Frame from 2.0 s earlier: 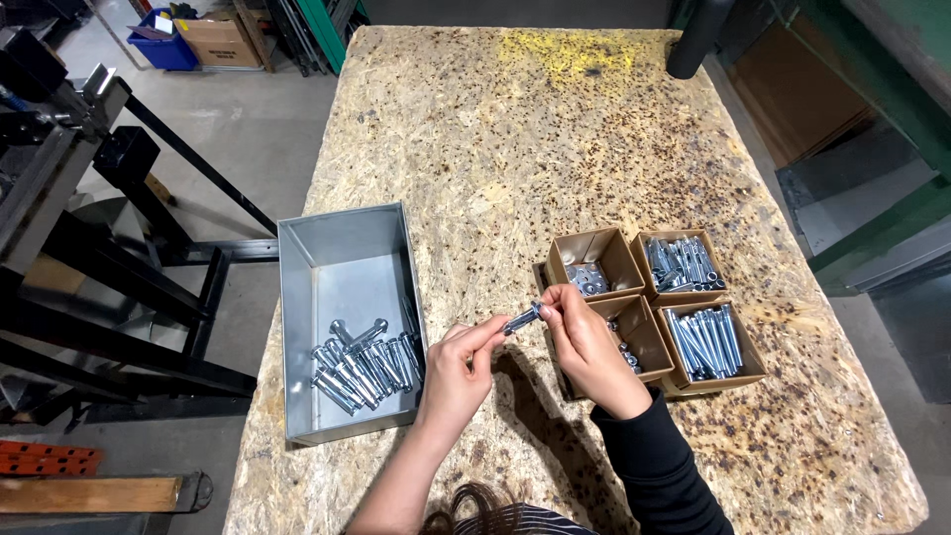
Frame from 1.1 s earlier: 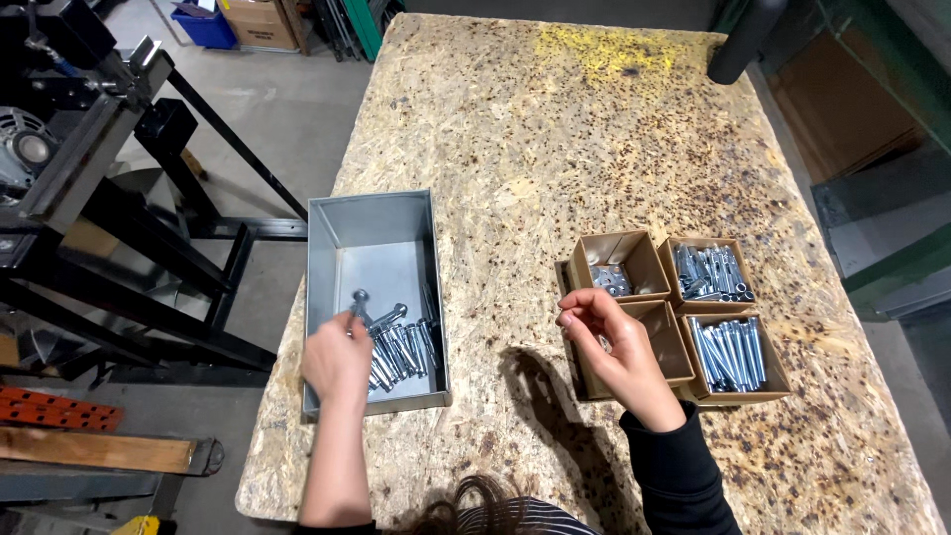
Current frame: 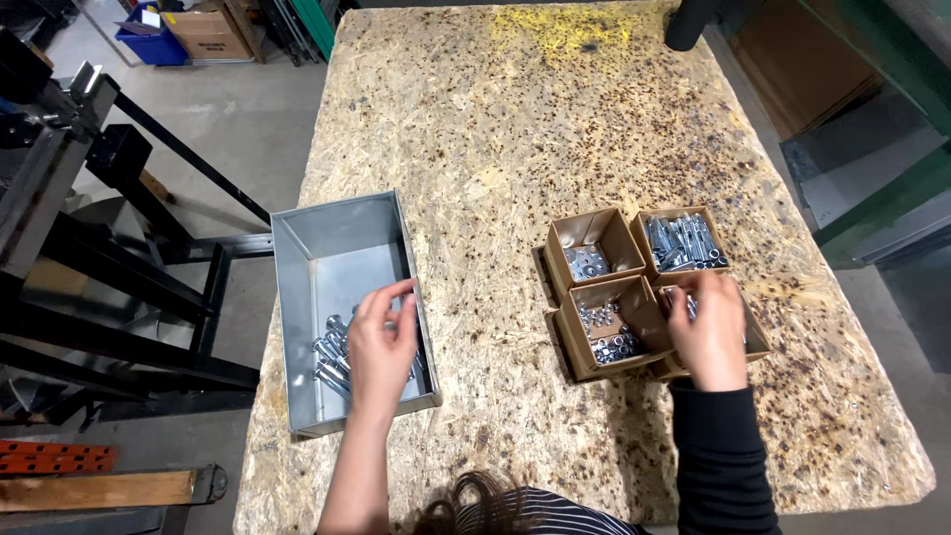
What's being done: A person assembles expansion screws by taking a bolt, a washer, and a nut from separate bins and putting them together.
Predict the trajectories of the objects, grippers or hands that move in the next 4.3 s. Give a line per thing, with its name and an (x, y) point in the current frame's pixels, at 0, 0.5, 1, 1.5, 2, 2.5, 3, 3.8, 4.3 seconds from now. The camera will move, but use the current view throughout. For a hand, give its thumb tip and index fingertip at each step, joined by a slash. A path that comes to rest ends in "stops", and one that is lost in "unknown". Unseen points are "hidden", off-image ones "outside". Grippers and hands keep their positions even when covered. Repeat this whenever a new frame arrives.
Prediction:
silver threaded bolt: hidden hidden hidden hidden hidden (541, 297) (534, 301) (489, 284) (498, 285)
left hand: (411, 303)/(415, 287) (482, 311)/(489, 289) (475, 308)/(484, 289) (475, 309)/(482, 290) (479, 312)/(488, 292) (497, 317)/(496, 287) (515, 328)/(516, 320) (480, 312)/(494, 311) (489, 310)/(499, 302)
right hand: (672, 297)/(680, 292) (693, 316)/(702, 311) (708, 306)/(724, 307) (703, 310)/(734, 308) (706, 273)/(707, 266) (534, 299)/(538, 266) (521, 306)/(524, 273) (652, 241)/(661, 243) (588, 232)/(588, 218)

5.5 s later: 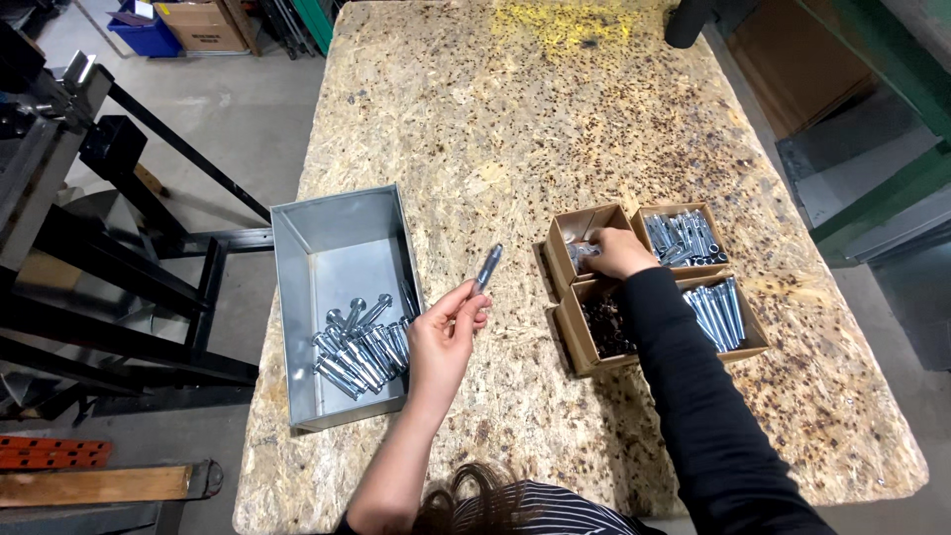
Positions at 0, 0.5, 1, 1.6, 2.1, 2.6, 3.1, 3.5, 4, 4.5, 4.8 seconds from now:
silver threaded bolt: (486, 273) (481, 274) (484, 273) (510, 287) (506, 285) (502, 280) (501, 279) (504, 281) (510, 291) stops
silver expansion sleeve: (487, 269) (484, 270) (486, 270) (512, 286) (507, 283) (504, 278) (503, 278) (505, 280) (512, 289) stops
flat metal washer: hidden hidden (573, 243) (529, 262) (520, 265) (516, 262) (514, 260) (517, 265) (529, 277) stops
small hex nut: hidden hidden hidden hidden hidden hidden hidden hidden (559, 260) (539, 274) (539, 277)
left hand: (481, 303)/(478, 283) (473, 305)/(473, 284) (477, 306)/(475, 285) (499, 314)/(497, 292) (492, 311)/(493, 293) (490, 309)/(491, 290) (488, 308)/(489, 290) (487, 309)/(488, 291) (491, 315)/(495, 297) stops
right hand: (579, 260)/(587, 244) (577, 256)/(577, 251) (572, 248)/(571, 242) (532, 273)/(537, 264) (530, 288)/(526, 270) (590, 327)/(600, 312) (589, 334)/(592, 326) (592, 310)/(586, 304) (555, 271)/(550, 247) (536, 284)/(531, 266) (540, 282)/(532, 268)

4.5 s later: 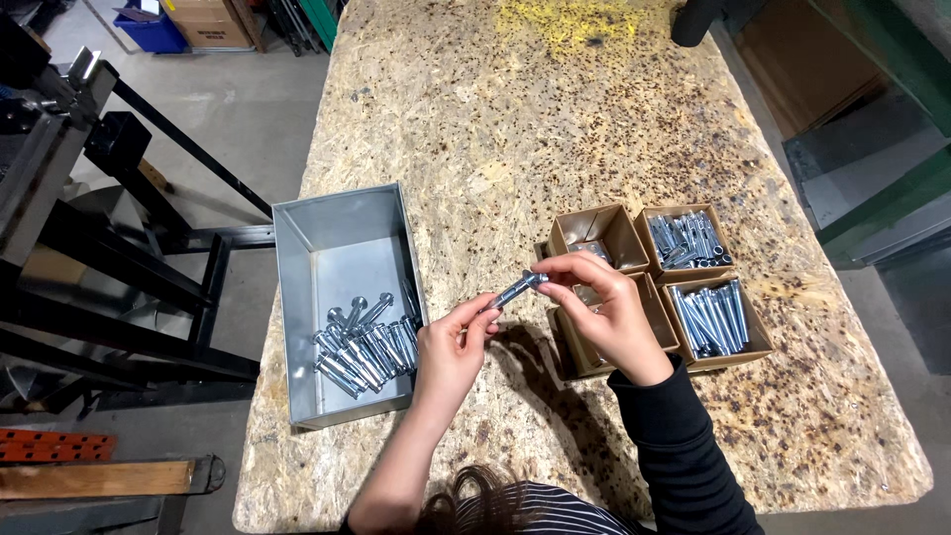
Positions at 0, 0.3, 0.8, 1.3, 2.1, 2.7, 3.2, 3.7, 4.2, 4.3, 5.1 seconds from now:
right hand: (538, 286)/(533, 268) (541, 285)/(533, 270) (542, 283)/(537, 273) (545, 285)/(536, 270) (540, 287)/(538, 271) (537, 292)/(533, 278) (549, 289)/(542, 284) (545, 291)/(543, 302) (544, 292)/(543, 300) (546, 291)/(545, 306) (547, 294)/(546, 288)

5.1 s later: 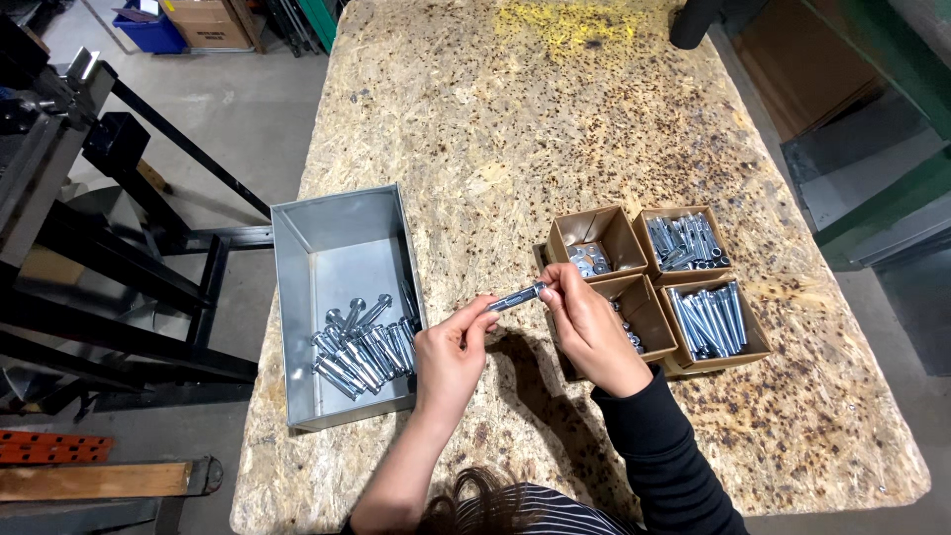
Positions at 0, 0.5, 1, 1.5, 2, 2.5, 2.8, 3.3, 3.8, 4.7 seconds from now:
silver threaded bolt: (514, 299) (513, 308) (348, 307) (336, 310) stops
silver expansion sleeve: (516, 299) (514, 306) (348, 307) (336, 310) stops
silver threaded bolt: hidden hidden hidden hidden hidden hidden hidden (675, 267) (529, 318) (489, 285)
left hand: (492, 323)/(495, 303) (501, 325)/(503, 310) (353, 315)/(351, 320) (352, 328)/(344, 332) (357, 322)/(348, 318) (462, 296)/(468, 276) (472, 301)/(479, 283) (482, 304)/(491, 288) (515, 337)/(517, 316) (484, 310)/(482, 296)
right hand: (545, 295)/(545, 290) (539, 299)/(537, 291) (561, 293)/(556, 282) (552, 301)/(547, 294) (601, 292)/(602, 288) (689, 314)/(707, 305) (697, 309)/(712, 307) (665, 270)/(664, 258) (512, 333)/(521, 311) (671, 239)/(679, 239)

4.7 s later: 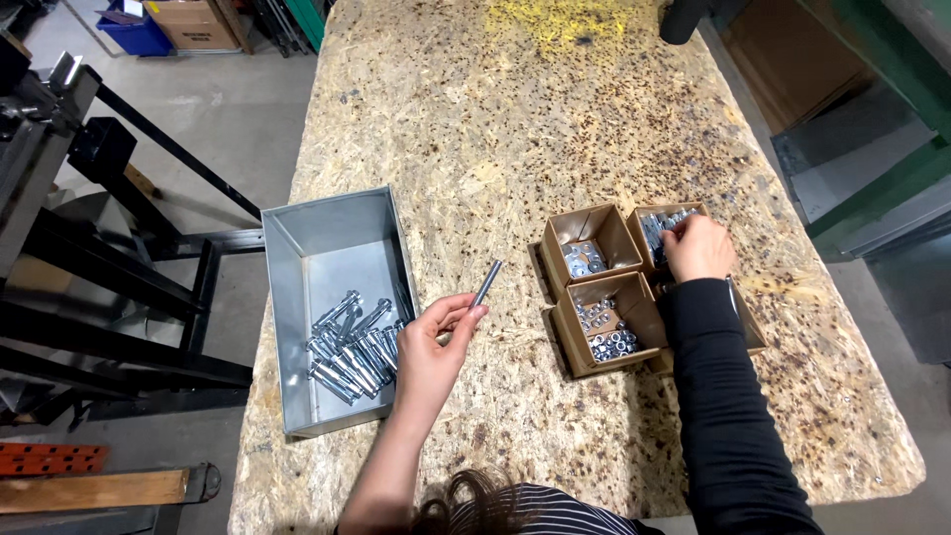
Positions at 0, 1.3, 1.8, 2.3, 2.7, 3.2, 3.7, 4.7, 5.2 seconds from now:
silver threaded bolt: (484, 287) (510, 301) (501, 308) (495, 300) (489, 297) (488, 294) (500, 288) (517, 291) (518, 289)
silver expansion sleeve: hidden (522, 291) (507, 305) (499, 298) (493, 294) (491, 291) (501, 286) (518, 289) (520, 287)
flat metal washer: hidden hidden hidden hidden hidden hidden (567, 233) (535, 273) (537, 273)
left hand: (480, 312)/(477, 297) (504, 326)/(501, 303) (493, 324)/(492, 305) (481, 322)/(485, 302) (475, 320)/(479, 300) (472, 319)/(477, 299) (485, 321)/(489, 302) (501, 322)/(508, 304) (503, 321)/(510, 304)
right hand: (665, 235)/(674, 235) (511, 314)/(512, 288) (491, 321)/(490, 296) (574, 248)/(580, 242) (572, 256)/(576, 252) (579, 255)/(580, 253) (573, 239)/(570, 229) (586, 296)/(593, 286) (587, 335)/(589, 309)

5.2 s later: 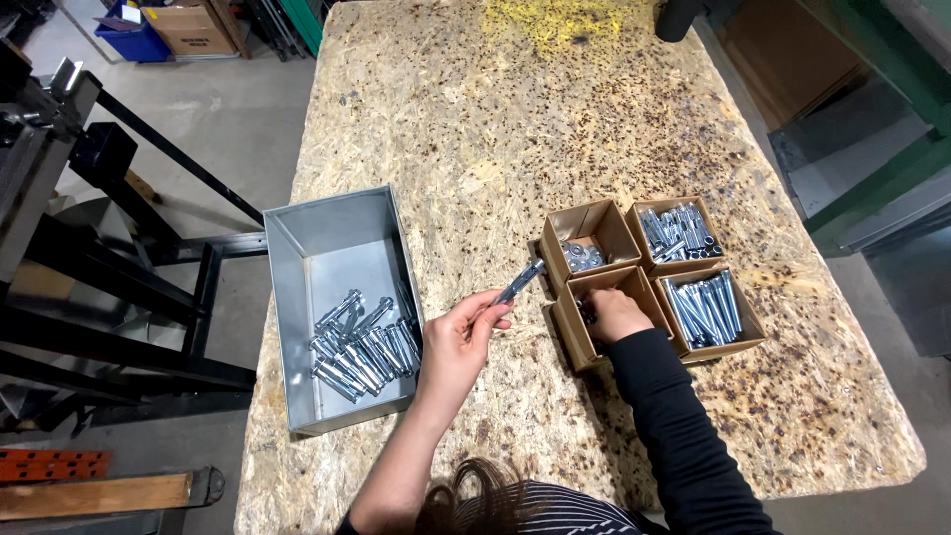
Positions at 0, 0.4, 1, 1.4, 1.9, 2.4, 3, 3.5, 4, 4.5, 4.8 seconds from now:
silver threaded bolt: (517, 284) (516, 286) (518, 278) (514, 269) (522, 267) (523, 286) (522, 296) (530, 302) stops
silver expansion sleeve: (519, 282) (518, 285) (519, 277) (516, 267) (523, 265) (523, 286) (522, 296) (530, 302) stops
flat metal washer: (535, 267) (533, 270) (535, 262) (530, 252) (540, 251) (543, 269) (542, 281) (546, 285) (551, 288) (544, 291) (549, 301)
small hex nut: hidden hidden hidden hidden (607, 250) (553, 260) hidden hidden (559, 282) (550, 287) hidden
right hand: (587, 332)/(589, 306) (606, 319)/(595, 302) (611, 313)/(608, 309) (606, 301)/(601, 299) (595, 265)/(600, 234) (553, 267)/(542, 245) (550, 273)/(540, 261) (550, 273)/(563, 295) (562, 284)/(555, 275) (550, 289)/(546, 273) (552, 285)/(558, 298)

